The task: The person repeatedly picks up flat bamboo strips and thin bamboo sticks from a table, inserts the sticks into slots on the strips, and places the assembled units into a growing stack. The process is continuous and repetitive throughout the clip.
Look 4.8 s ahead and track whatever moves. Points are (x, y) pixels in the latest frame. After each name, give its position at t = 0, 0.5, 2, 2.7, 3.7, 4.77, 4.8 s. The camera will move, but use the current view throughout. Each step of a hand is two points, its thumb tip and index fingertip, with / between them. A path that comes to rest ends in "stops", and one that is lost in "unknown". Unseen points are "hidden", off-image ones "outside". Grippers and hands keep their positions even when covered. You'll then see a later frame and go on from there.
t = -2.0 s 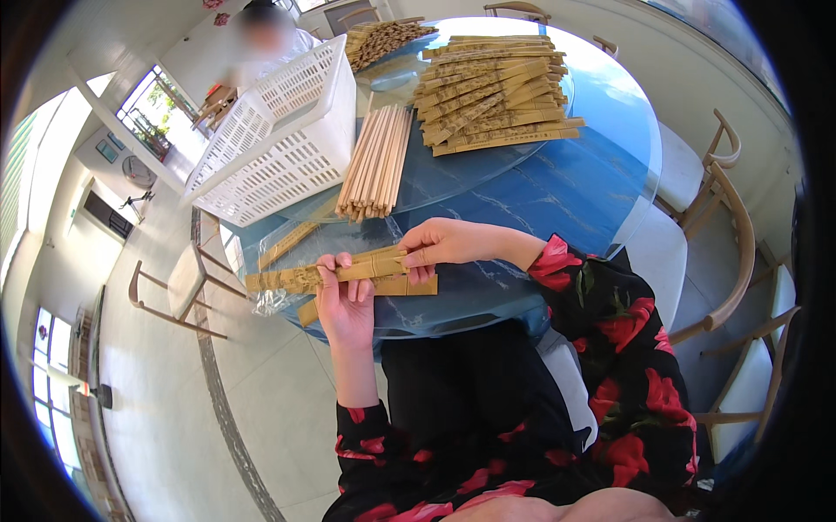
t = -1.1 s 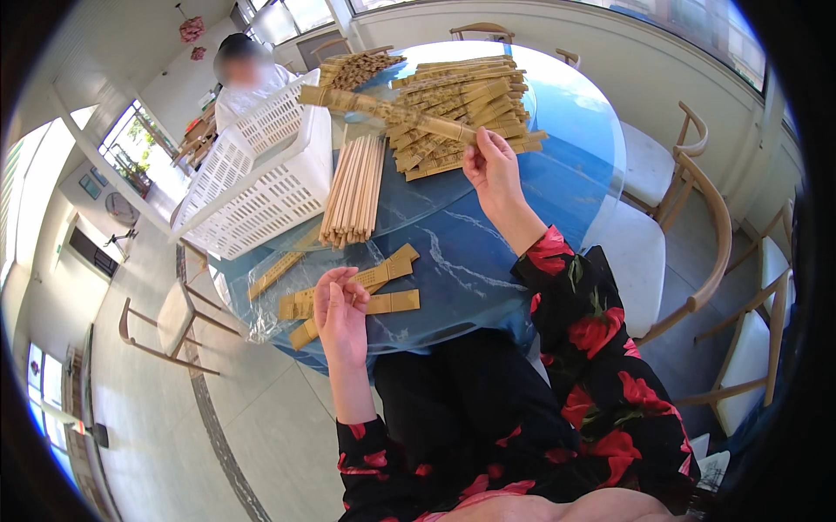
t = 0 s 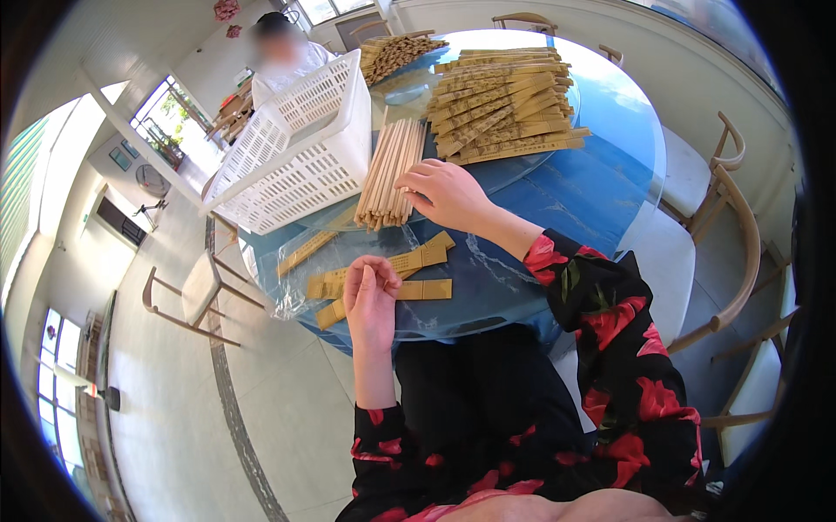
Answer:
printed tan paper chopstick sleeve: (398, 290) (398, 290) (367, 291) (367, 287) (364, 298) (359, 302) (358, 303)
printed tan paper chopstick sleeve: (392, 266) (384, 266) (373, 264) (367, 267) stops
left hand: (366, 269)/(377, 262) (359, 273)/(366, 267) (419, 279)/(417, 266) (435, 282)/(423, 259) (427, 289)/(415, 265) (421, 283)/(412, 268) (420, 283)/(412, 267)
right hand: (413, 189)/(406, 181) (432, 267)/(428, 246) (448, 262)/(441, 258) (438, 262)/(441, 268) (431, 270)/(432, 270) stops

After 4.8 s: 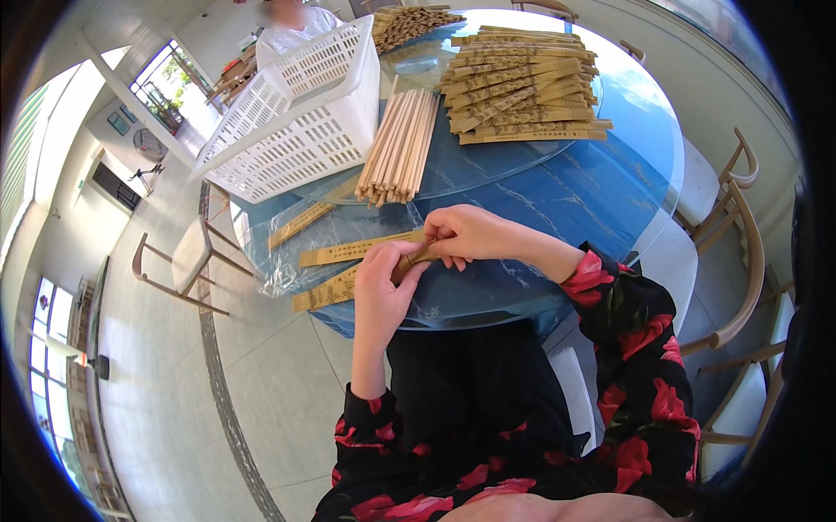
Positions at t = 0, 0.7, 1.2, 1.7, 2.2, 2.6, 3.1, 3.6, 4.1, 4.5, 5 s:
printed tan paper chopstick sleeve: (353, 283) (352, 284) (352, 285) (351, 287) (344, 291) (344, 290) (344, 290) (342, 306) (330, 299) (348, 277) (382, 232)
thin pale bamboo chopstick: hidden (435, 125) (437, 146) (452, 133) (474, 158) (467, 178) (454, 187) (439, 196) (428, 196) (418, 213) (432, 205)
left hand: (421, 265)/(413, 248) (419, 263)/(409, 245) (420, 264)/(408, 247) (416, 262)/(404, 243) (403, 259)/(395, 240) (401, 259)/(393, 240) (402, 257)/(391, 238) (395, 254)/(379, 245) (369, 240)/(367, 227) (400, 213)/(399, 198) (389, 240)/(380, 216)
right hand: (434, 250)/(435, 247) (419, 186)/(406, 174) (447, 172)/(439, 169) (456, 137)/(458, 128) (540, 104)/(536, 111) (527, 107)/(521, 114) (501, 119)/(498, 130) (488, 127)/(489, 138) (485, 130)/(478, 137) (434, 198)/(434, 207) (439, 191)/(436, 204)

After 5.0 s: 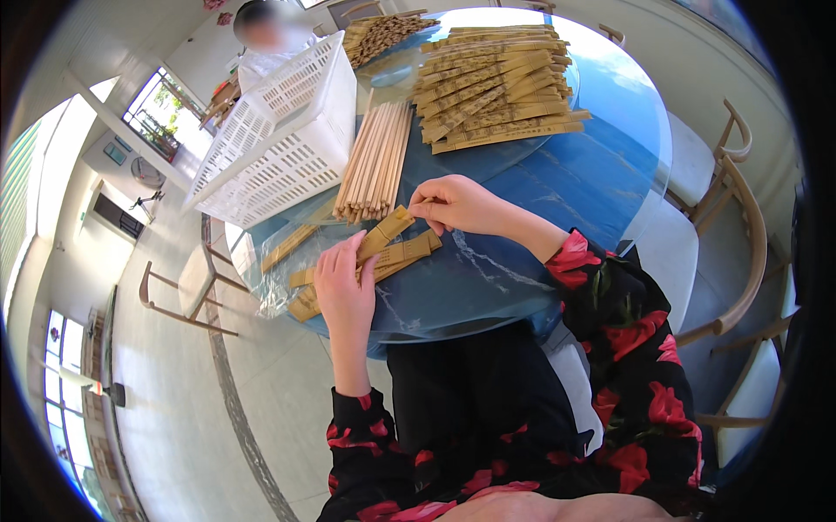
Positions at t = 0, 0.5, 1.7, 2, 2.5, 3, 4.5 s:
printed tan paper chopstick sleeve: (361, 251) (360, 257) (357, 270) (355, 269) (356, 266) (347, 268) (344, 274)
thin pale bamboo chopstick: hidden hidden hidden hidden (390, 147) (467, 136) (412, 204)
left hand: (370, 257)/(357, 235) (371, 259)/(361, 239) (386, 263)/(377, 242) (388, 263)/(379, 243) (384, 262)/(375, 242) (374, 261)/(363, 244) (371, 261)/(358, 246)
right hand: (411, 205)/(411, 218) (422, 187)/(402, 200) (410, 204)/(414, 212) (390, 195)/(376, 189) (400, 153)/(392, 142) (539, 86)/(540, 99) (441, 163)/(451, 186)

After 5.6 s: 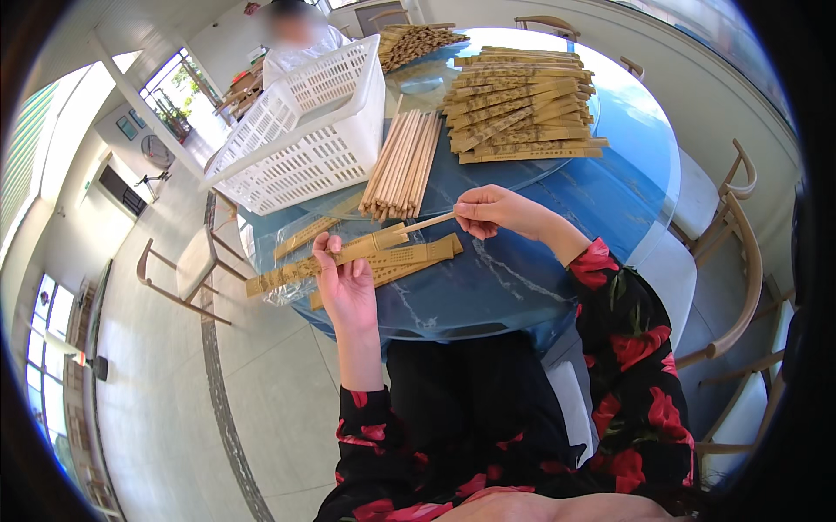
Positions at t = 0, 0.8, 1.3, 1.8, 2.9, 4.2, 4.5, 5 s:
printed tan paper chopstick sleeve: (329, 260) (354, 259) (349, 257) (350, 263) hidden hidden hidden hidden
printed tan paper chopstick sleeve: (381, 260) (381, 260) (381, 260) (381, 260) (381, 260) (374, 262) (377, 262) (426, 215)
left hand: (312, 253)/(324, 232) (343, 252)/(356, 246) (344, 251)/(358, 246) (361, 244)/(378, 226) (406, 258)/(414, 252) (413, 265)/(412, 248) (414, 264)/(413, 248) (390, 261)/(386, 256)
right hand: (456, 207)/(469, 229) (429, 264)/(425, 275) (426, 259)/(426, 273) (419, 227)/(419, 242) (457, 149)/(455, 146) (443, 253)/(440, 244) (440, 244)/(441, 243) (462, 175)/(460, 167)

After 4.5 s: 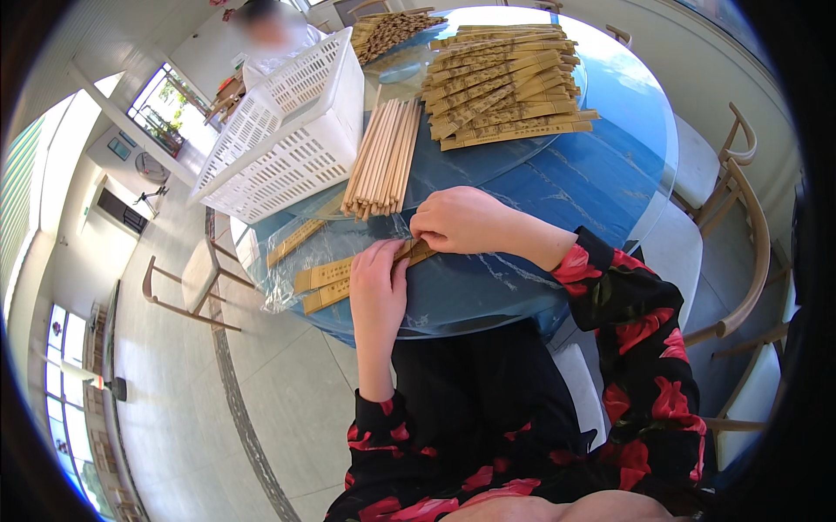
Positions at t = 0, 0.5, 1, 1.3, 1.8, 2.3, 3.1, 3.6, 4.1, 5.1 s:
printed tan paper chopstick sleeve: (351, 268) (393, 214) (328, 241) (354, 261) (356, 267) (354, 272) stops
left hand: (401, 260)/(398, 243) (376, 259)/(371, 255) (363, 256)/(361, 253) (363, 260)/(356, 253) (388, 267)/(382, 262) (390, 270)/(384, 261) (406, 279)/(400, 254) (397, 271)/(393, 250) (399, 271)/(391, 249) (394, 270)/(386, 248)
right hand: (425, 237)/(426, 235) (437, 164)/(435, 156) (448, 139)/(439, 144) (403, 259)/(405, 253) (409, 262)/(413, 266) (405, 260)/(406, 265) (408, 268)/(410, 273) (408, 259)/(410, 265) (405, 248)/(408, 254) (403, 187)/(397, 183)

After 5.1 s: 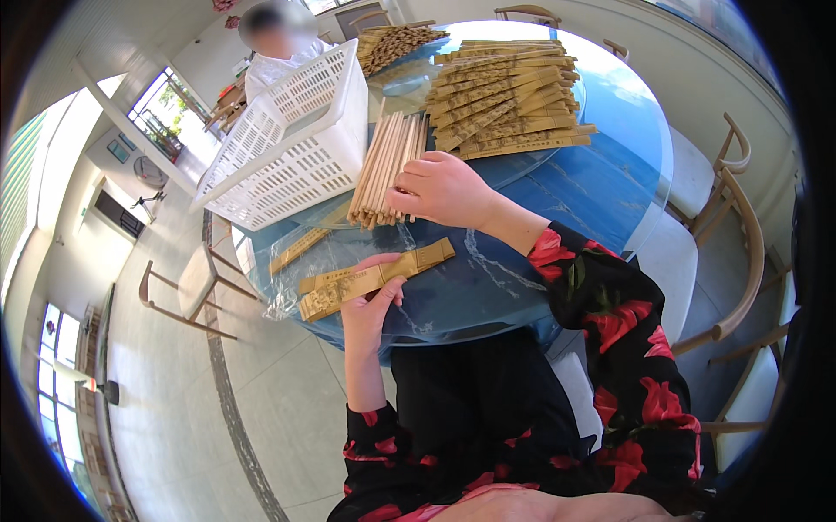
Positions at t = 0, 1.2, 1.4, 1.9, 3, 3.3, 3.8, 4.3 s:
printed tan paper chopstick sleeve: (358, 283) (337, 288) (336, 287) (321, 295) (324, 300) stops
thin pale bamboo chopstick: hidden (433, 194) (427, 199) (396, 222) (403, 270) (405, 268) hidden hidden
left hand: (399, 279)/(391, 257) (371, 273)/(360, 252) (367, 273)/(355, 253) (343, 276)/(325, 254) (395, 281)/(377, 248) (392, 282)/(374, 249) (400, 285)/(384, 252) (394, 280)/(379, 255)
right hand: (410, 197)/(404, 194) (490, 124)/(483, 130) (482, 133)/(475, 140) (453, 170)/(450, 178) (414, 266)/(412, 276) (416, 263)/(410, 270) (414, 271)/(412, 276) (438, 217)/(426, 208)

